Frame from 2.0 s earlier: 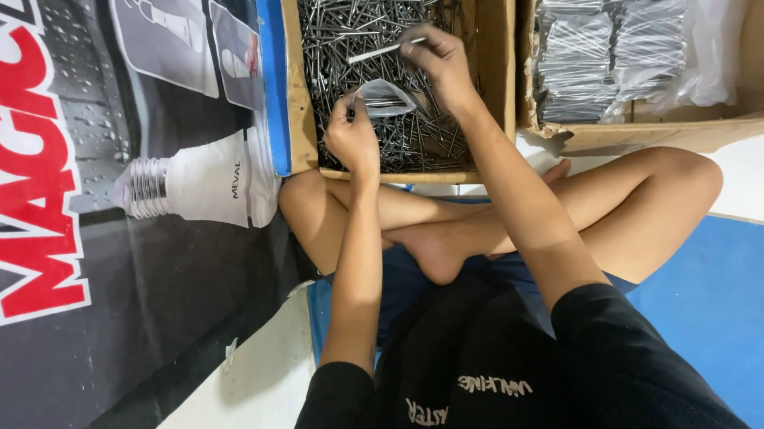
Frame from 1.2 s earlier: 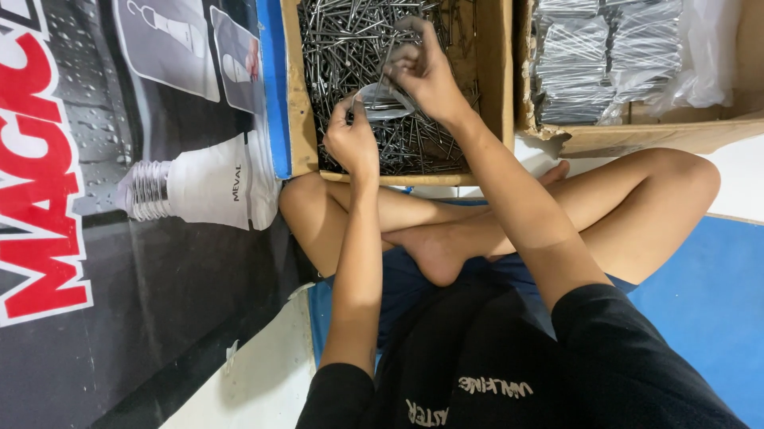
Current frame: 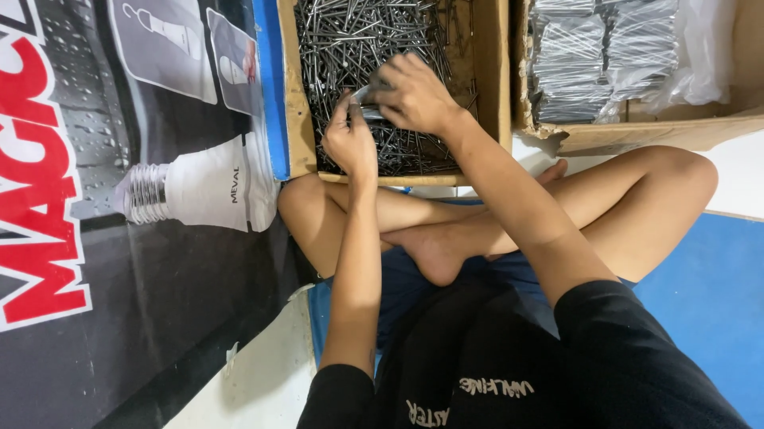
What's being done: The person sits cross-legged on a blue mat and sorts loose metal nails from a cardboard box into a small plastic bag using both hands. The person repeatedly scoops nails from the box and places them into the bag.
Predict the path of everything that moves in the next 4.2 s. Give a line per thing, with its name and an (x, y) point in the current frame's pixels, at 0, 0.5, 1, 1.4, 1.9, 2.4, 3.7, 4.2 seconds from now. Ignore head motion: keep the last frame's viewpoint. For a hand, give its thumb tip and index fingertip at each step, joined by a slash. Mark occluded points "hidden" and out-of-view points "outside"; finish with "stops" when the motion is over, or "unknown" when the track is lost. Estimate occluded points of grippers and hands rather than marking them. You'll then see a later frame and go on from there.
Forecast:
metal nail: hidden hidden hidden hidden (404, 46) (396, 59) hidden hidden
right hand: (373, 106)/(363, 97) (431, 76)/(392, 51) (435, 79)/(402, 65) (429, 74)/(409, 66) (408, 56)/(398, 40) (412, 28)/(416, 11) (421, 92)/(416, 63) (433, 90)/(421, 93)

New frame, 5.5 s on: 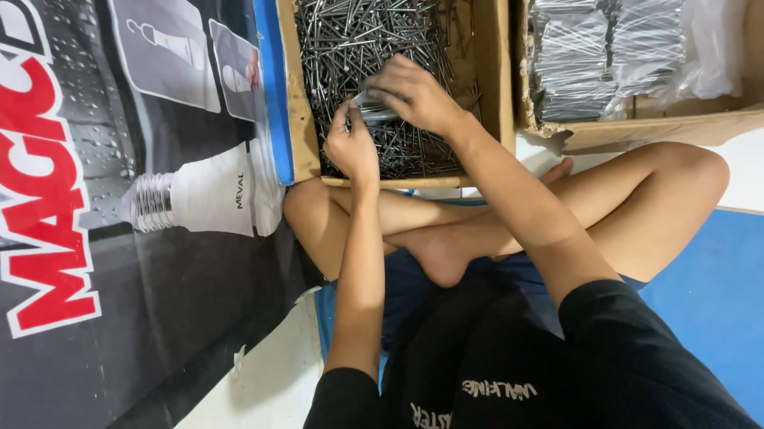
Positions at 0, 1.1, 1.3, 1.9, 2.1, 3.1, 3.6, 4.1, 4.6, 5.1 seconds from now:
small clear plastic bag: (376, 107) (386, 104) (386, 105) (386, 106) (384, 106) (382, 105) (385, 105) (382, 106) (375, 107) (394, 104)
metal nail: hidden hidden hidden hidden hidden (409, 31) (391, 72) (381, 84) hidden hidden
right hand: (375, 95)/(363, 86) (426, 96)/(397, 73) (431, 90)/(402, 74) (408, 134)/(420, 115) (419, 123)/(429, 117) (417, 45)/(407, 24) (396, 53)/(396, 20) (382, 77)/(373, 60) (378, 103)/(369, 92) (438, 90)/(420, 73)

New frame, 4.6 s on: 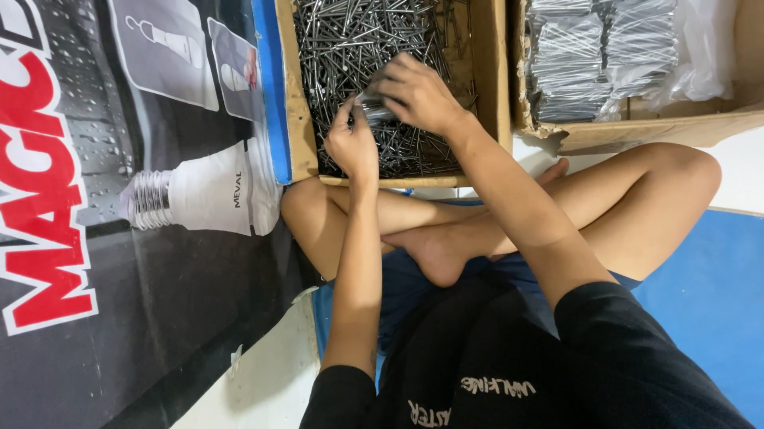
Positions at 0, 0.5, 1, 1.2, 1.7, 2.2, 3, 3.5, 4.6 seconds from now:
small clear plastic bag: (375, 105) (393, 102) (391, 108) (375, 110) (377, 105) (368, 104) (377, 105) stops
right hand: (378, 100)/(369, 90) (437, 89)/(419, 73) (449, 95)/(445, 87) (427, 63)/(432, 36) (386, 66)/(396, 33) (370, 112)/(364, 101) (433, 94)/(435, 96) (424, 57)/(451, 28) (395, 67)/(388, 60)

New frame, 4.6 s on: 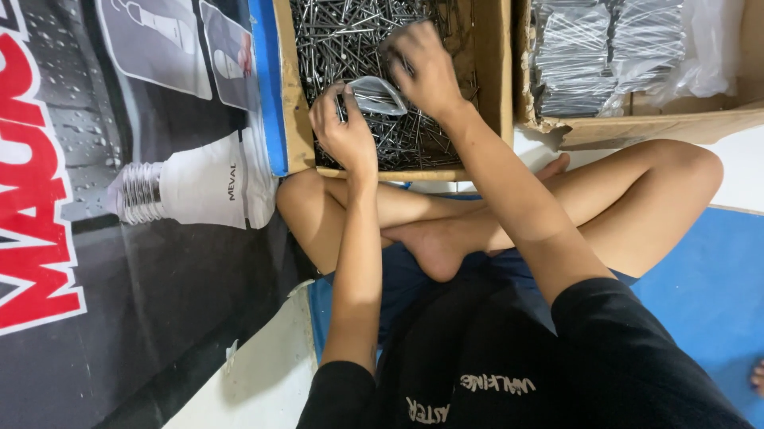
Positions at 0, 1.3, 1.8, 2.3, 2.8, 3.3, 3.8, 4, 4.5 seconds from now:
metal nail: hidden hidden (410, 41) (385, 50) hidden hidden hidden hidden hidden
right hand: (394, 56)/(388, 49) (408, 77)/(406, 44) (417, 54)/(406, 44) (398, 26)/(408, 5) (367, 90)/(360, 88) (406, 45)/(400, 27) (416, 78)/(402, 36) (434, 75)/(399, 34) (434, 72)/(397, 35)

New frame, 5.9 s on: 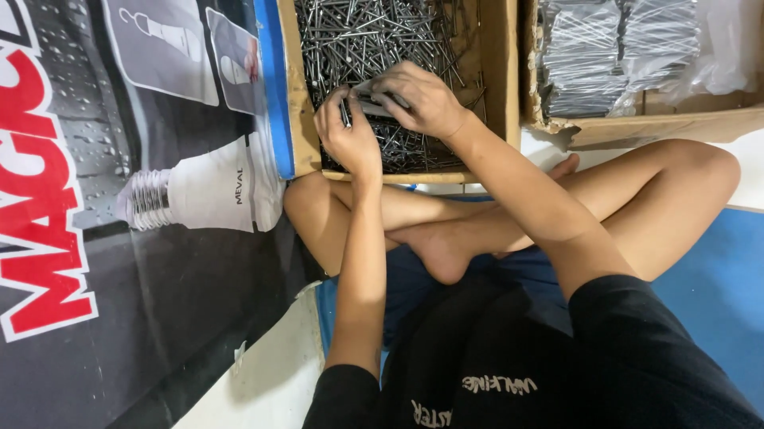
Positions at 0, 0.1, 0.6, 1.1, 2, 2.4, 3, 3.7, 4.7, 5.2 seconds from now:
metal nail: hidden hidden hidden hidden (405, 38) (396, 56) hidden hidden hidden hidden
right hand: (377, 97)/(376, 85) (375, 103)/(365, 87) (433, 69)/(430, 35) (413, 69)/(423, 53) (401, 38)/(392, 30) (405, 33)/(409, 14) (372, 97)/(366, 87) (472, 89)/(450, 72) (396, 44)/(404, 12) (376, 101)/(370, 88)

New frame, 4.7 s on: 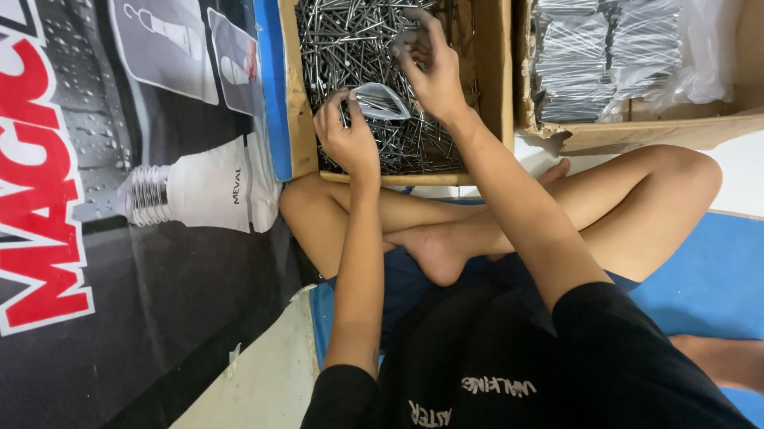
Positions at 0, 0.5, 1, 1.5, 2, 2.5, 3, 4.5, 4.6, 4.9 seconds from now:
right hand: (396, 48)/(405, 17) (374, 103)/(369, 91) (428, 89)/(412, 55) (429, 105)/(427, 71) (448, 98)/(429, 76) (433, 88)/(442, 90) (412, 36)/(413, 29) (437, 97)/(439, 95) (429, 91)/(432, 88) (436, 85)/(442, 71)

